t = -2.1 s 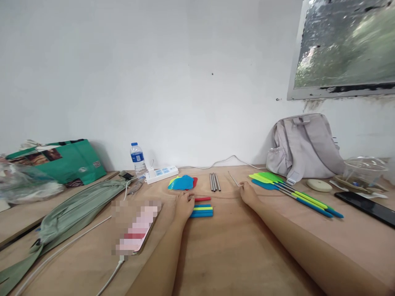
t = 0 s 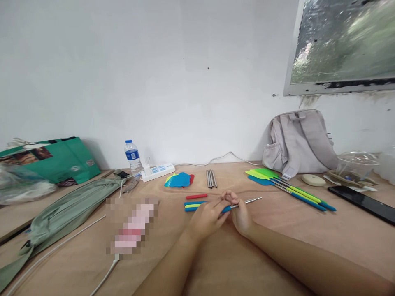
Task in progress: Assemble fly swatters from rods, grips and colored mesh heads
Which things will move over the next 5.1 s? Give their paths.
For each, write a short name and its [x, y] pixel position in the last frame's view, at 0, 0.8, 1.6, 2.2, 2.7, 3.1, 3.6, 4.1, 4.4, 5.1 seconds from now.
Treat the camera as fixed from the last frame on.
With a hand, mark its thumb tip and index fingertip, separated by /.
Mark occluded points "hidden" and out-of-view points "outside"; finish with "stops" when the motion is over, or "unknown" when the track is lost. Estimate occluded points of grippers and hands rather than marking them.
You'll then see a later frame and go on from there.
telescopic metal rod: [244, 203] hidden [236, 209] [233, 206] [243, 195] [249, 193] [249, 193] [250, 193] stops
blue handle grip: [224, 210] [212, 205] [226, 212] [221, 212] [229, 204] [233, 197] [234, 197] [235, 197] [235, 197] [240, 197]
left hand: [226, 212]/[231, 205] [217, 205]/[218, 201] [228, 214]/[231, 203] [228, 210]/[231, 203] [226, 211]/[230, 204] [172, 191]/[173, 183] [180, 191]/[184, 182] [186, 190]/[182, 185] [185, 188]/[181, 183] [171, 193]/[173, 190]

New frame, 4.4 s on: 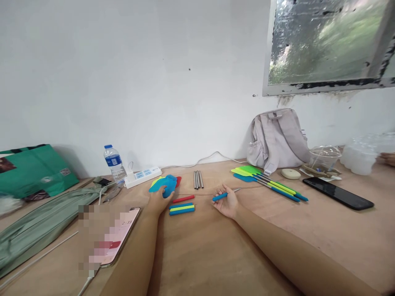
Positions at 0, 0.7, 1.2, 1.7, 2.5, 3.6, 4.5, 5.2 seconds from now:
telescopic metal rod: [233, 192] [236, 191] [240, 177] [223, 197] [222, 199] [224, 202] hidden [213, 203]
blue handle grip: [220, 197] [224, 196] [232, 201] [239, 200] [240, 200] [240, 202] hidden [230, 205]
blue mesh swatter head: [167, 184] [162, 185] [173, 190] [187, 198] [190, 199] [193, 201] hidden [181, 196]
left hand: [171, 192]/[166, 187] [155, 199]/[158, 196] [168, 188]/[165, 185] [181, 192]/[179, 188] [183, 192]/[183, 190] [198, 207]/[190, 195] [190, 196]/[175, 182] [200, 204]/[205, 200]
right hand: [221, 184]/[223, 193] [225, 184]/[227, 193] [224, 183]/[231, 191] [228, 203]/[236, 205] [227, 204]/[239, 208] [229, 208]/[232, 210] unknown

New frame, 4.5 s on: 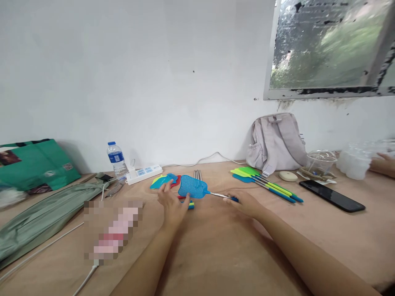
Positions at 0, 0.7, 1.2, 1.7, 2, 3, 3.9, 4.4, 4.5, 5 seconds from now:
telescopic metal rod: hidden [213, 200] [208, 196] [206, 193] [205, 196] [198, 193] [196, 194] [189, 192] [189, 191] [190, 189]
blue handle grip: hidden [230, 203] [230, 199] [231, 197] [228, 199] [235, 194] [238, 197] [240, 192] [243, 190] hidden
blue mesh swatter head: hidden [183, 193] [170, 187] [163, 185] [155, 191] [134, 189] [124, 193] [114, 192] [108, 193] [102, 196]
left hand: [191, 194]/[177, 179] [201, 201]/[205, 198] [188, 196]/[194, 194] [195, 196]/[202, 191] [197, 198]/[204, 194] [176, 193]/[186, 190] [188, 195]/[191, 195] [174, 193]/[180, 192] [172, 193]/[177, 192] [165, 193]/[171, 191]

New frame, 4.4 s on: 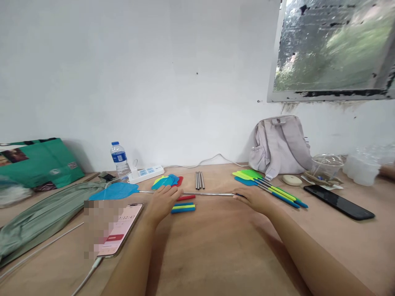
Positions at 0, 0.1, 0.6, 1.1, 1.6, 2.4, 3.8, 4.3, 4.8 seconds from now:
telescopic metal rod: [190, 194] [190, 193] [190, 191] [192, 190] [192, 190] [192, 192] [194, 192] [194, 191] [201, 186]
blue handle grip: [242, 196] [245, 194] hidden hidden hidden [274, 199] [292, 185] [289, 188] [296, 188]
blue mesh swatter head: [115, 192] [110, 193] [103, 195] [99, 196] [101, 197] [99, 185] [76, 198] [90, 194] [111, 186]
left hand: [175, 195]/[181, 194] [173, 194]/[178, 194] [166, 194]/[172, 192] [163, 193]/[169, 192] [162, 194]/[167, 194] [184, 193]/[183, 194] [176, 193]/[181, 192] [184, 194]/[185, 191] [161, 188]/[156, 181]
right hand: [235, 198]/[231, 196] [238, 196]/[234, 195] [245, 191]/[243, 190] [253, 188]/[250, 187] [258, 187]/[255, 186] [239, 196]/[240, 201] [256, 186]/[261, 191] [255, 188]/[261, 193] [265, 184]/[269, 189]

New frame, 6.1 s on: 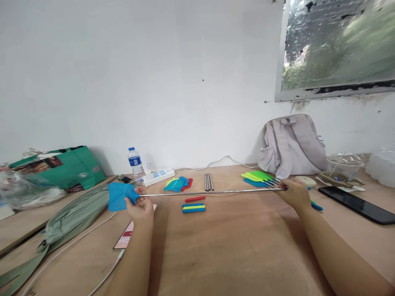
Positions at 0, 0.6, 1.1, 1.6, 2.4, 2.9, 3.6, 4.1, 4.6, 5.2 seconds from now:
telescopic metal rod: [211, 192] [212, 193] [212, 191] [208, 194] [205, 195] [203, 197] [205, 203] [208, 199] [255, 176] [272, 187]
blue handle grip: [304, 188] [293, 190] [277, 190] [278, 194] [256, 196] [239, 202] [224, 213] [226, 212] [268, 184] [291, 197]
blue mesh swatter head: [122, 197] [123, 196] [138, 192] [132, 193] [148, 192] [161, 191] [179, 189] [182, 183] [238, 164] [256, 174]
left hand: [122, 197]/[131, 190] [124, 198]/[133, 187] [142, 194]/[149, 190] [131, 193]/[138, 190] unknown
right hand: [277, 187]/[283, 191] [285, 190]/[290, 192] [272, 191]/[272, 194] [271, 199]/[270, 196] [254, 199]/[252, 202] [233, 205]/[228, 206] [218, 212]/[217, 221] [225, 216]/[217, 207] [267, 186]/[264, 181] [243, 200]/[238, 198]

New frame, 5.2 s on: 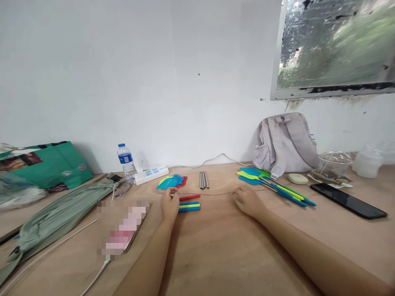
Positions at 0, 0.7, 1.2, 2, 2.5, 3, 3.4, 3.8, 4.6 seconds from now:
telescopic metal rod: [207, 179] [207, 180] [218, 183] [235, 183] [236, 200] [237, 199] [237, 197] [240, 203] [239, 204]
blue handle grip: [189, 209] [189, 209] [193, 210] [203, 208] [205, 203] [205, 205] [206, 208] [216, 211] [219, 213]
left hand: [177, 193]/[178, 192] [185, 200]/[188, 203] [195, 211]/[199, 212] [205, 209]/[203, 210] [207, 205]/[209, 203] [207, 206]/[210, 202] [213, 209]/[215, 204] [222, 212]/[225, 209] [226, 214]/[230, 210]
right hand: [239, 198]/[234, 197] [210, 190]/[209, 189] [219, 188]/[221, 187] [230, 185]/[231, 188] [232, 193]/[226, 200] [232, 191]/[229, 197] [232, 192]/[230, 195] [227, 201]/[222, 204] [224, 205]/[223, 211]

